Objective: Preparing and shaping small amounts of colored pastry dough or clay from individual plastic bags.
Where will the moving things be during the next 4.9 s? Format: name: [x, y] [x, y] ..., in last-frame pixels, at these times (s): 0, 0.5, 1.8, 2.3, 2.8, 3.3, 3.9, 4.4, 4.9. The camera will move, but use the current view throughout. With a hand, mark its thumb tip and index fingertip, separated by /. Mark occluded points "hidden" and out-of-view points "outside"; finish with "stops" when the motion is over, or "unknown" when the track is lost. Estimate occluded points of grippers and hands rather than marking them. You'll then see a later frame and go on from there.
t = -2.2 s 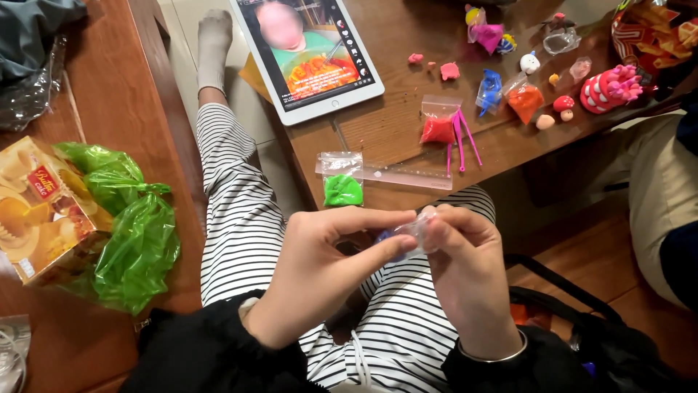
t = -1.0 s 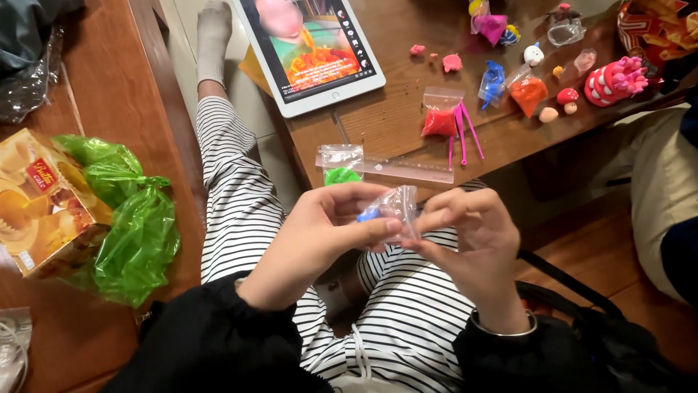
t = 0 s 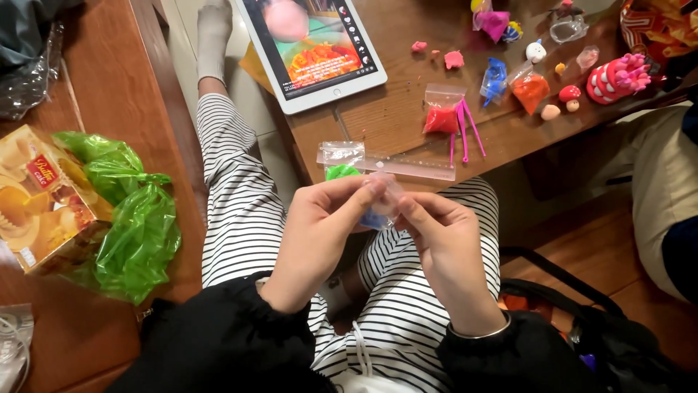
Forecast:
small zip bag with light blue clay ball: [380, 204] [382, 205] [397, 213] [386, 208] [383, 202] [382, 205] [429, 173] [431, 157] [468, 153]
zip bag of red clay: [442, 112] [442, 112] [442, 112] [442, 112] [442, 112] [442, 112] [442, 112] [434, 120] [465, 125]
left hand: [374, 191]/[390, 180] [377, 196]/[386, 191] [392, 212]/[386, 207] [376, 205]/[371, 202] [368, 208]/[369, 206] [372, 204]/[376, 200] [337, 177]/[353, 159] [267, 85]/[273, 68] outside
right hand: [406, 207]/[396, 198] [402, 210]/[400, 194] [401, 214]/[400, 211] [398, 210]/[399, 206] [402, 208]/[413, 211] [389, 211]/[393, 209] [435, 172]/[435, 170] [431, 144]/[431, 146] [476, 149]/[469, 140]

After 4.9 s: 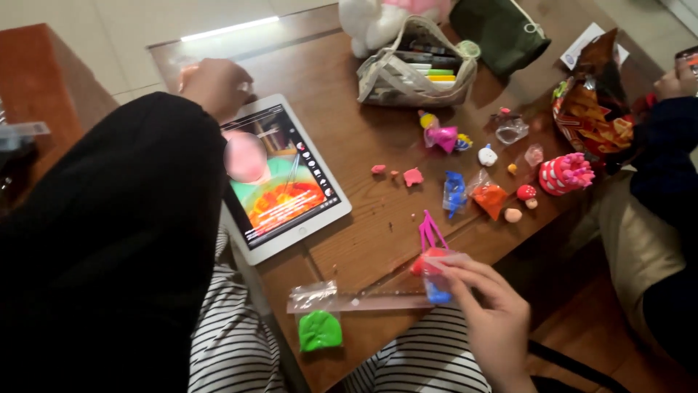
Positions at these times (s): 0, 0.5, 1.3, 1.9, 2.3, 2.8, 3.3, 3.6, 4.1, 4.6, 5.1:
small zip bag with light blue clay ball: [438, 286] [527, 292] hidden hidden hidden hidden hidden hidden hidden hidden hidden
zip bag of red clay: [431, 262] [498, 285] hidden hidden hidden hidden hidden hidden hidden hidden hidden
zip bag of dark blue clay: [454, 193] [454, 193] [454, 193] [454, 193] [460, 228] [433, 348] [422, 366] [421, 368] [423, 366] [444, 384] [443, 366]
white clay lump: [245, 87] [316, 103] [338, 139] stops
left hand: [247, 95]/[243, 83] [316, 108]/[310, 102] [355, 112]/[350, 100] [272, 268]/[275, 242] [281, 329]/[290, 288] [438, 391]/[434, 313] outside/[440, 340] outside/[439, 352] [434, 391]/[439, 349] outside/[459, 359] outside/[454, 345]
right hand: [446, 282]/[437, 272] [527, 282]/[510, 268] outside [476, 214]/[450, 194] [463, 248]/[458, 210] [466, 380]/[461, 312] outside/[456, 359] outside/[450, 371] outside/[439, 365] outside outside/[433, 388]

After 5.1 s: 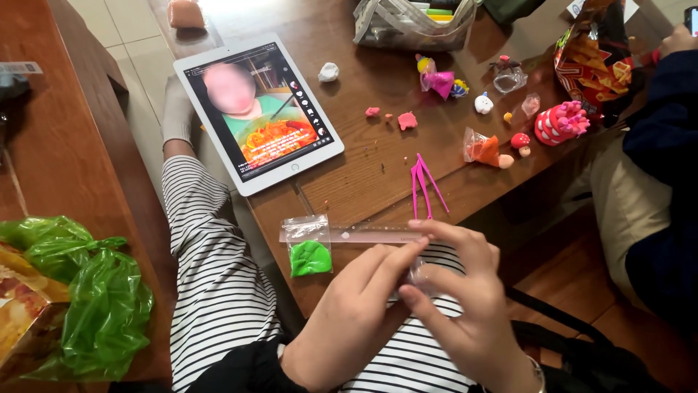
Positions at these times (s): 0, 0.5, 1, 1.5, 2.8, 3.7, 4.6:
zip bag of dark blue clay: [418, 275] [397, 252] [395, 269] [387, 285] [515, 367] hidden hidden
zip bag of orange clay: [482, 148] [482, 148] [482, 148] [482, 148] [675, 334] [451, 377] [372, 361]
left hand: [414, 306]/[424, 242] [388, 259]/[401, 244] [391, 264]/[397, 253] [402, 285]/[399, 270] [509, 360]/[503, 357] outside/[469, 364] [391, 387]/[378, 348]
right hand: [402, 295]/[406, 290] [415, 275]/[420, 246] [419, 273]/[442, 241] [419, 285]/[448, 260] outside/[696, 292] [470, 375]/[479, 362] [420, 363]/[423, 354]

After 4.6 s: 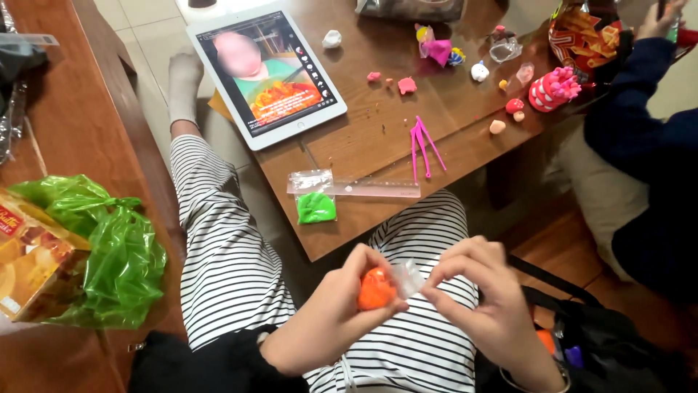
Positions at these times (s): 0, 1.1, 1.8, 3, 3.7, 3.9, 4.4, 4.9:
zip bag of orange clay: [384, 287] [374, 272] [385, 274] [392, 275] [465, 303] [550, 351] hidden hidden
left hand: [402, 312]/[388, 280] [395, 296]/[392, 267] [385, 262]/[395, 255] [385, 264]/[392, 260] [434, 298]/[441, 266] [411, 278]/[425, 239] [344, 240]/[362, 208] [300, 229]/[314, 196]
right hand: [428, 295]/[431, 286] [421, 292]/[410, 262] [414, 268]/[410, 269] [398, 265]/[396, 262] [489, 311]/[475, 309] [562, 354]/[557, 353] [513, 170]/[520, 145] [448, 73]/[464, 22]

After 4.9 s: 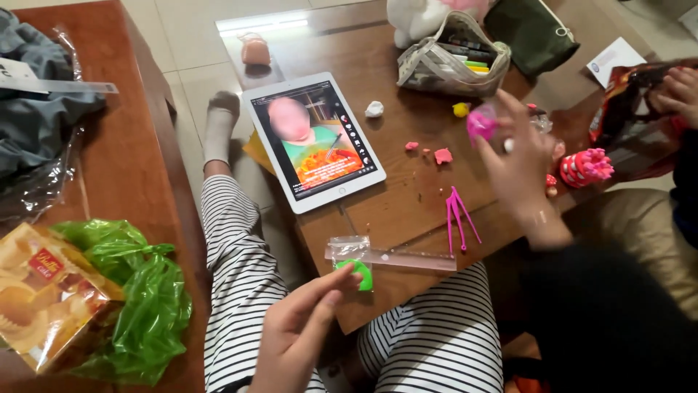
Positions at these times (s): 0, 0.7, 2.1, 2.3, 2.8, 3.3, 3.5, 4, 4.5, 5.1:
zip bag of magenta clay: [481, 124] [449, 362] outside outside [399, 344] [414, 369] [416, 376] [410, 365] [440, 387] hidden
left hand: [338, 302]/[352, 267] outside/[465, 337] outside/[437, 360] outside/[436, 373] [413, 362]/[417, 337] [411, 365]/[422, 362] [417, 374]/[424, 366] [412, 367]/[417, 362] [438, 387]/[438, 361] [354, 286]/[334, 243]
right hand: [479, 143]/[498, 102] [475, 376]/[476, 366] outside outside [424, 357]/[422, 346] [438, 353]/[434, 350] [427, 363]/[428, 353] [424, 361]/[425, 355] [467, 386]/[467, 386] outside

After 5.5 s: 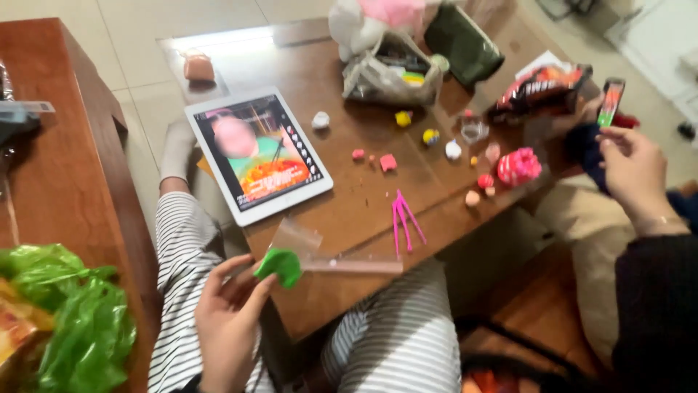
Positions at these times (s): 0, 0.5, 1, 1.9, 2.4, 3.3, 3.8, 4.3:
zip bag of green clay: [284, 260] [285, 255] [297, 253] [296, 227] [298, 230] [301, 243] [310, 253] [314, 255]
left hand: [272, 289]/[250, 261] [268, 288]/[248, 263] [281, 282]/[266, 259] [286, 255]/[274, 239] [287, 258]/[276, 242] [287, 271]/[278, 254] [295, 280]/[288, 259] [298, 280]/[290, 260]
right hand: [607, 144]/[601, 132] [602, 113]/[602, 106] [560, 134]/[576, 112] unknown

